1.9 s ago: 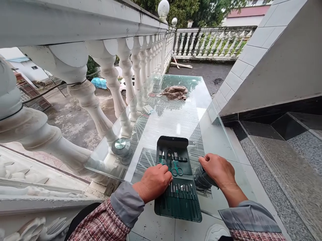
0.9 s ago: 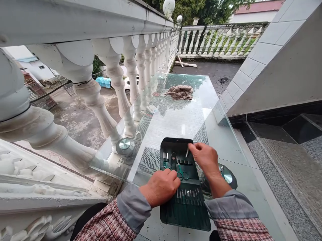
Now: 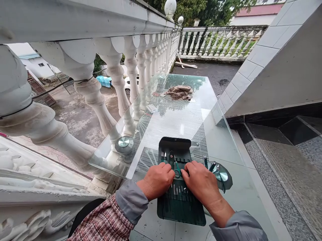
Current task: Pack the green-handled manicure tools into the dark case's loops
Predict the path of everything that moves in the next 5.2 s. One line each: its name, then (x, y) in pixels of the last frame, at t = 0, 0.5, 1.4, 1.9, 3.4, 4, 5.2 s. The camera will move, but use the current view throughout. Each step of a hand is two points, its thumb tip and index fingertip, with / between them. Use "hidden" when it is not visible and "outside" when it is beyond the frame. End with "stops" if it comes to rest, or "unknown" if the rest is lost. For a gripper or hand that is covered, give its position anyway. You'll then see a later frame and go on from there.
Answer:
green-handled scissors: (178, 171) (180, 168) (180, 170) (178, 171) (195, 178) (204, 168) (218, 173)
slim green-handled scissors: (165, 159) (165, 159) (165, 168) (160, 169) (156, 164) (151, 169) (186, 176)
left hand: (171, 174)/(168, 178) (161, 165)/(160, 167) (158, 167)/(158, 168) (150, 167)/(153, 170) (147, 166)/(151, 166) (142, 165)/(146, 167) (181, 178)/(179, 177)
right hand: (185, 168)/(187, 173) (185, 170)/(187, 174) (186, 170)/(187, 175) (189, 170)/(189, 174) (204, 180)/(201, 180) (212, 170)/(206, 169) (193, 181)/(190, 179)

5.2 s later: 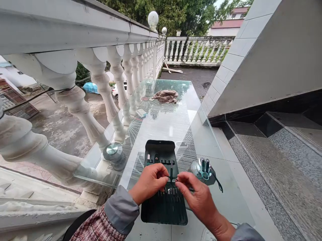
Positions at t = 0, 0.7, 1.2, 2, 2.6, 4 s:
slim green-handled scissors: (171, 177) (201, 170) (191, 169) stops
small green nail clipper: (148, 159) (148, 161) (148, 161) (148, 157) (148, 154) (193, 160)
left hand: (167, 180)/(166, 179) (145, 164)/(146, 165) (145, 169)/(145, 165) (150, 158)/(147, 157) (149, 155)/(149, 155) (160, 166)/(161, 164)
right hand: (179, 182)/(177, 180) (206, 169)/(205, 169) (169, 176)/(166, 175) (163, 178)/(159, 177) (164, 178)/(158, 176) (190, 162)/(191, 158)

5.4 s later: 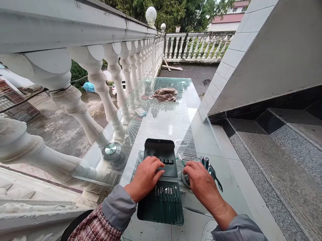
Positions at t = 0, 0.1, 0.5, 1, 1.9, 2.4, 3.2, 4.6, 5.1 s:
dark green manicure case: (160, 179) (160, 179) (160, 179) (160, 179) (160, 180) (160, 180) (161, 181) (161, 181) (155, 169)
large green nail clipper: (155, 166) (155, 166) (155, 166) (155, 166) (155, 166) (155, 166) (157, 161) (188, 163) (187, 165)
left hand: (162, 171)/(163, 169) (163, 171)/(163, 169) (163, 171)/(164, 169) (148, 158)/(150, 158) (150, 163)/(153, 161) (150, 167)/(152, 163) (153, 167)/(154, 170) (153, 171)/(156, 170) (150, 166)/(153, 159)
right hand: (190, 172)/(184, 175) (192, 173)/(186, 176) (187, 168)/(183, 164) (181, 167)/(177, 164) (181, 170)/(177, 164) (168, 178)/(164, 179) (164, 163)/(162, 166) (187, 158)/(185, 157) (181, 164)/(179, 158)

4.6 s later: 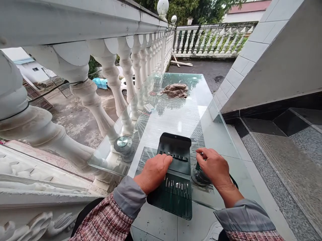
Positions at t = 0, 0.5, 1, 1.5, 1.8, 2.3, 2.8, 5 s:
dark green manicure case: (173, 174) (166, 163) (167, 164) (166, 165) (165, 165) (168, 164) (173, 175) (180, 163)
left hand: (165, 164)/(168, 163) (161, 160)/(165, 153) (158, 174)/(156, 175) (151, 200)/(148, 182) (148, 200)/(147, 182) (146, 191)/(147, 180) (158, 216)/(154, 213) (169, 180)/(163, 175)
right hand: (200, 154)/(197, 153) (194, 159)/(192, 153) (187, 185)/(187, 188) (172, 198)/(178, 202) (169, 197)/(176, 200) (168, 195)/(174, 197) (185, 213)/(191, 219) unknown

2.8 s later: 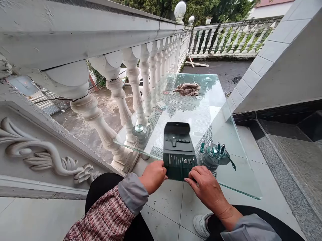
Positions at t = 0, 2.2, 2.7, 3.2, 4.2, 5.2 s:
dark green manicure case: (179, 152) (185, 145) (185, 146) (186, 145) (186, 142) (186, 142)
small green nail clipper: (218, 149) (218, 149) (218, 149) (218, 149) (219, 145) (210, 131)
green-handled scissors: (215, 153) (215, 153) (215, 153) (215, 153) (214, 150) (209, 136)
slim green-handled scissors: (210, 149) (210, 149) (210, 149) (210, 149) (210, 148) (206, 136)
large green nail clipper: (202, 146) (202, 146) (202, 146) (202, 146) (204, 142) (205, 132)
dark slanted nail clipper: (222, 149) (222, 149) (222, 149) (222, 149) (222, 145) (213, 132)
green cuticle nipper: (231, 161) (231, 161) (231, 161) (231, 161) hidden (219, 138)
left hand: (165, 178)/(163, 176) (176, 153)/(171, 151) (175, 151)/(171, 151) (172, 151)/(174, 147) (202, 149)/(203, 151) (187, 141)/(193, 139)

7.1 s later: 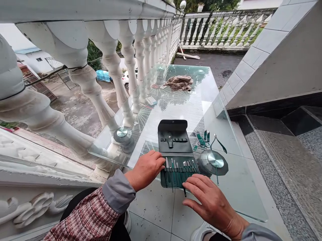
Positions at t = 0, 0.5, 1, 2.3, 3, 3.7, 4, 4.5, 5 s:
slim green manicure tool: (184, 185) (181, 173) (178, 166) (170, 166) (179, 162) (213, 157) (210, 162) (206, 164) (206, 164)
left hand: (162, 166)/(163, 163) (163, 167)/(163, 164) (164, 170)/(158, 167) (158, 159)/(158, 163) (151, 152)/(154, 157) (165, 162)/(165, 165) stops
right hand: (185, 197)/(183, 185) (183, 182)/(184, 182) (170, 177)/(173, 180) (170, 173)/(173, 177) (180, 164)/(177, 160) (213, 160)/(210, 154) (211, 166)/(213, 165) (178, 185)/(180, 188) (179, 176)/(182, 181)

